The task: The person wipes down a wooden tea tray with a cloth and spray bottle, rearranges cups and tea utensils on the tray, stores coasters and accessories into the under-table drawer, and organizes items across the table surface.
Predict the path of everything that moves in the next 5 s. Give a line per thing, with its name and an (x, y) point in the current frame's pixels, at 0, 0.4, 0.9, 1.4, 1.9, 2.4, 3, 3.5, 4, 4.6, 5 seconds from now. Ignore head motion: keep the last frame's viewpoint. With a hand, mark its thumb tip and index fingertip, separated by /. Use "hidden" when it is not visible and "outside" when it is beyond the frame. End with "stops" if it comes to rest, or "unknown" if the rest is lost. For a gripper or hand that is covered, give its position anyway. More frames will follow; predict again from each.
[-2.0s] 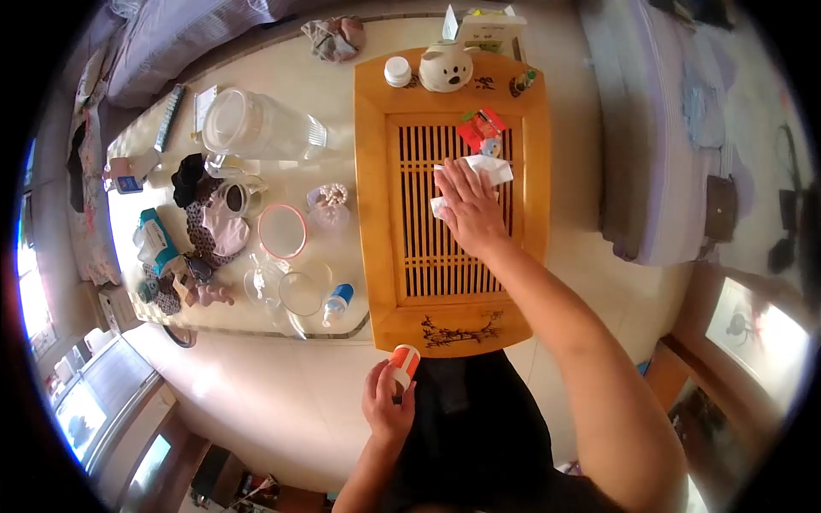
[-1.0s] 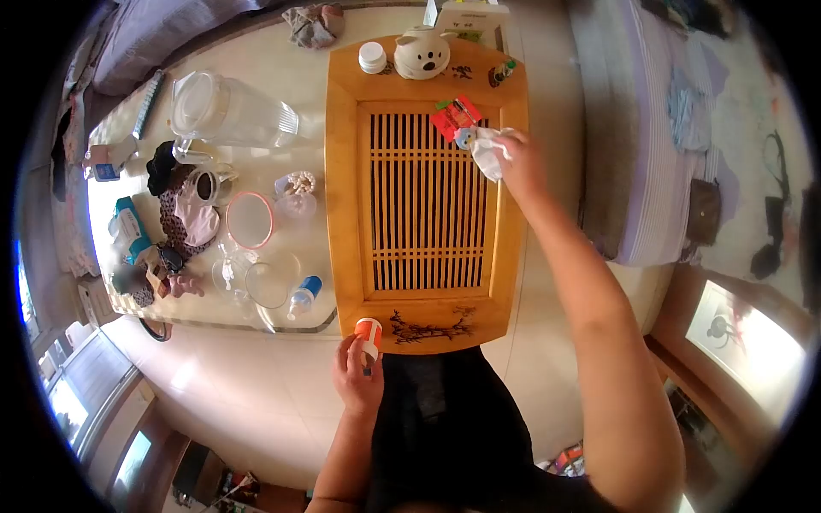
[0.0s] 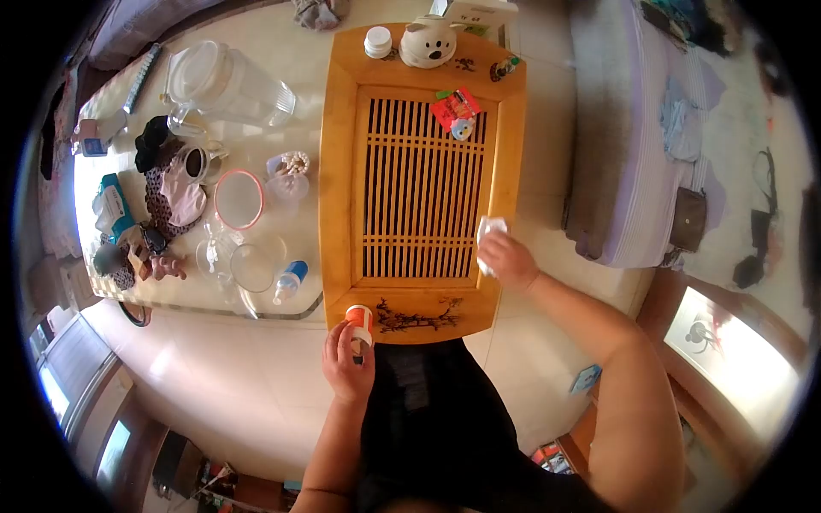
white wiping tissue: (489, 240) (438, 291) (410, 296) (453, 298) (367, 211) (345, 159) (338, 137) (354, 224) (346, 229) stops
orange and white bottle: (358, 326) (349, 339) (344, 342) (344, 338) (347, 336) (346, 339) (337, 343) (340, 326) (332, 327) stops
blue and white spray bottle: (290, 280) (290, 280) (290, 280) (290, 280) (290, 280) (290, 280) (290, 280) (290, 280) (290, 280) (300, 284) (350, 247)
left hand: (365, 345)/(352, 325) (359, 357)/(341, 338) (355, 361)/(337, 341) (354, 354)/(335, 334) (359, 354)/(339, 335) (360, 357)/(339, 338) (351, 361)/(333, 343) (359, 344)/(338, 318) (292, 308)/(272, 300) (291, 323)/(270, 324) (306, 332)/(281, 327)
right hand: (486, 256)/(479, 250) (448, 290)/(442, 283) (418, 294)/(409, 288) (470, 281)/(449, 274) (382, 218)/(373, 209) (352, 185)/(333, 172) (343, 158)/(329, 138) (366, 260)/(355, 228) (308, 293)/(290, 275) (297, 310)/(274, 286) (338, 241)/(352, 178)

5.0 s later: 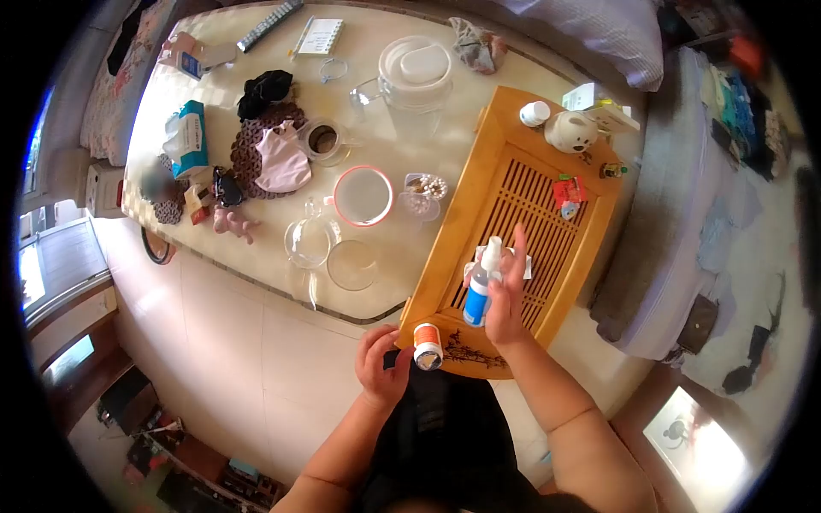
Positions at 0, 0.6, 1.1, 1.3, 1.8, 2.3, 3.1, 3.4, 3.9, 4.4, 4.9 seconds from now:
white wiping tissue: (513, 267) (513, 267) (513, 267) (513, 267) (474, 156) (461, 211) (451, 228) (443, 284) (535, 308) (541, 314) (597, 223)
orange and white bottle: (427, 346) (427, 346) (427, 346) (427, 346) (427, 346) (427, 346) (427, 346) (434, 346) (448, 326) (493, 292) (525, 181)
blue and white spray bottle: (482, 282) (486, 231) (378, 350) (358, 340) (333, 303) stops
left hand: (412, 344)/(398, 334) (402, 350)/(392, 338) (407, 351)/(379, 321) (375, 337)/(350, 327) (351, 299)/(324, 290) (362, 332)/(325, 318) (411, 353)/(401, 326) (426, 354)/(427, 335) (438, 332)/(434, 314) (478, 299)/(476, 274) (520, 196)/(510, 167)
right hand: (493, 278)/(510, 229) (477, 212)/(483, 188) (387, 367)/(378, 317) (460, 298)/(479, 269) (491, 168)/(478, 154) (470, 213)/(465, 200) (456, 242)/(452, 221) (453, 290)/(443, 278) (537, 314)/(531, 300) (543, 319)/(542, 300) (592, 234)/(599, 217)

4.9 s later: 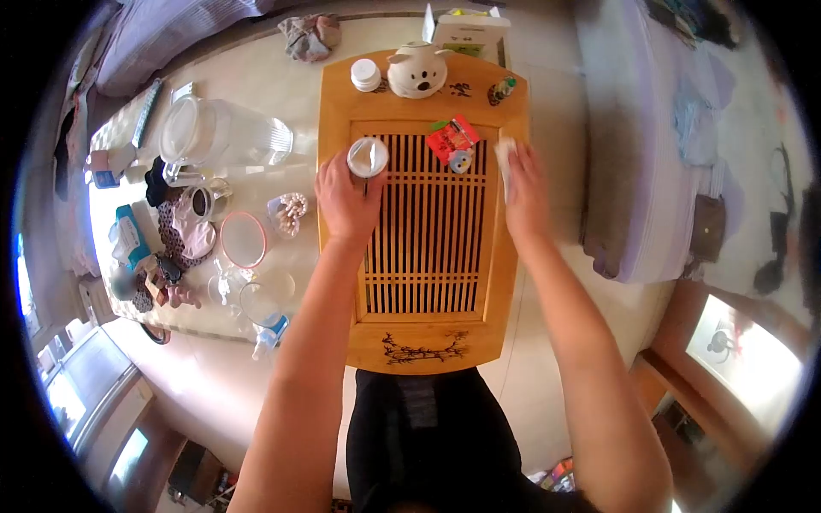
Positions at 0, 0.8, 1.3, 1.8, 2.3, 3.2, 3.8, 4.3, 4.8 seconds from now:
white wiping tissue: (504, 162) (504, 141) (498, 230) (441, 343) (352, 348) (370, 356) stops
orange and white bottle: (368, 158) (362, 133) stops
red packet: (453, 139) (453, 139) (453, 139) (453, 139) (453, 139) (425, 161) (422, 167) (451, 113) (447, 112)
small green clip: (436, 126) (436, 126) (436, 126) (436, 126) (436, 126) (436, 126) (436, 126) (436, 126) (418, 159)
left hand: (381, 174)/(352, 149) (360, 248)/(339, 221) stops
right hand: (508, 177)/(508, 153) (505, 153)/(516, 125) (495, 251)/(512, 220) (419, 360)/(449, 331) (365, 374)/(358, 339) (418, 165)/(441, 142) (433, 147)/(436, 145) (471, 107)/(475, 102) (420, 159)/(426, 152)

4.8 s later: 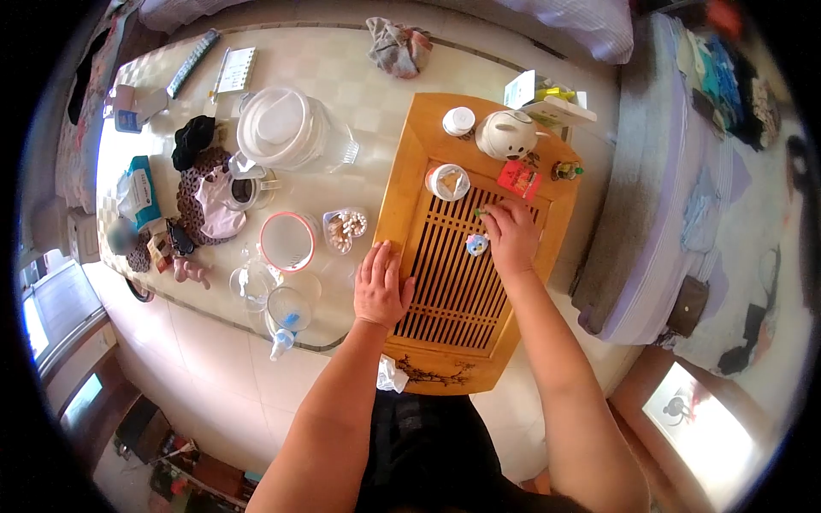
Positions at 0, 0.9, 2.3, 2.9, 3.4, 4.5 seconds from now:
small green clip: (480, 212) (471, 376) (449, 373) stops
white mug with pink rim: (289, 241) (289, 241) (289, 241) (289, 241) (289, 241) (518, 296)
right hand: (485, 215)/(490, 209) (471, 382)/(476, 378) (458, 387)/(463, 377) (303, 328)/(278, 300) (305, 272)/(271, 230) (503, 331)/(567, 249)

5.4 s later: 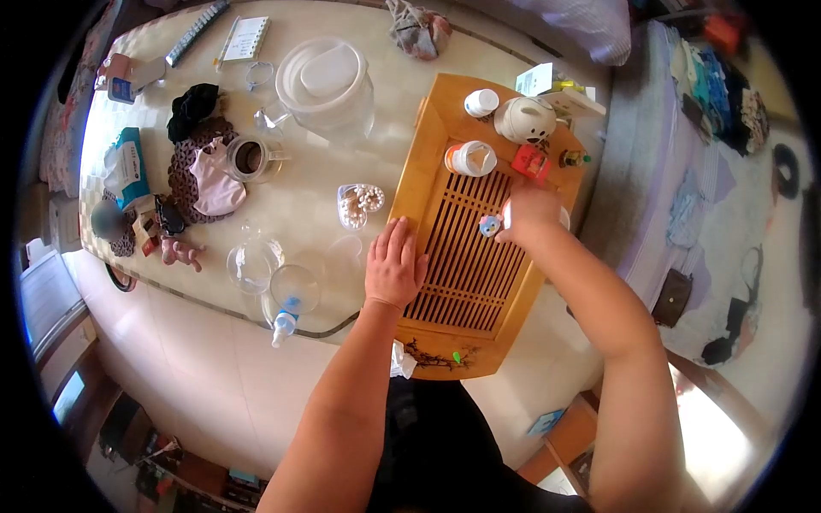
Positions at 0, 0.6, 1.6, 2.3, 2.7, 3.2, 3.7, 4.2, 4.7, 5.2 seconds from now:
orange and white bottle: (471, 159) (471, 159) (471, 159) (471, 159) (471, 159) (471, 159) (471, 159) (452, 97) stops
white mug with pink rim: (536, 218) (529, 201) (536, 202) stops
ribbed clear glass cup: (296, 289) (296, 289) (296, 289) (306, 306) (475, 258) (481, 215) stops
right hand: (510, 241)/(523, 183) (534, 233)/(552, 175) (379, 303)/(369, 266) (322, 331)/(298, 257) (510, 235)/(467, 234) (501, 190)/(464, 202) (489, 217)/(497, 204) (458, 109)/(462, 77) (311, 259)/(295, 224) (261, 274)/(225, 255)

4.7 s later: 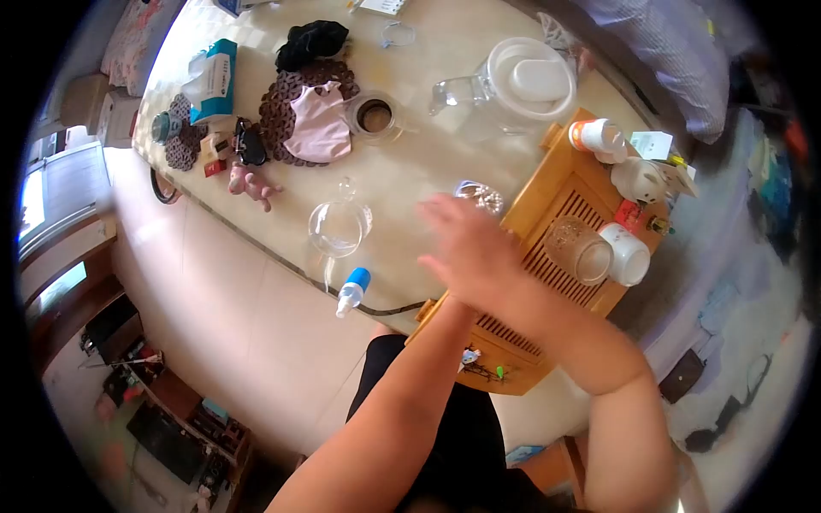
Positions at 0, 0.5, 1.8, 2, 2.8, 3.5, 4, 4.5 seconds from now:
small clear glass pitcher: (340, 224) (335, 235) (573, 338) (611, 289) (608, 237) (606, 225) stops
left hand: (510, 269)/(512, 245) (514, 270)/(514, 245) (572, 357)/(601, 319) (606, 319)/(647, 275) (600, 264)/(653, 225) (336, 314)/(286, 299) (313, 229)/(279, 192) (376, 159)/(320, 99)
right hand: (430, 246)/(425, 205) (349, 239)/(317, 207) (579, 369)/(591, 335) (581, 381)/(595, 345) (567, 387)/(583, 355) (530, 371)/(548, 350) (486, 364)/(504, 346) (470, 367)/(491, 347)

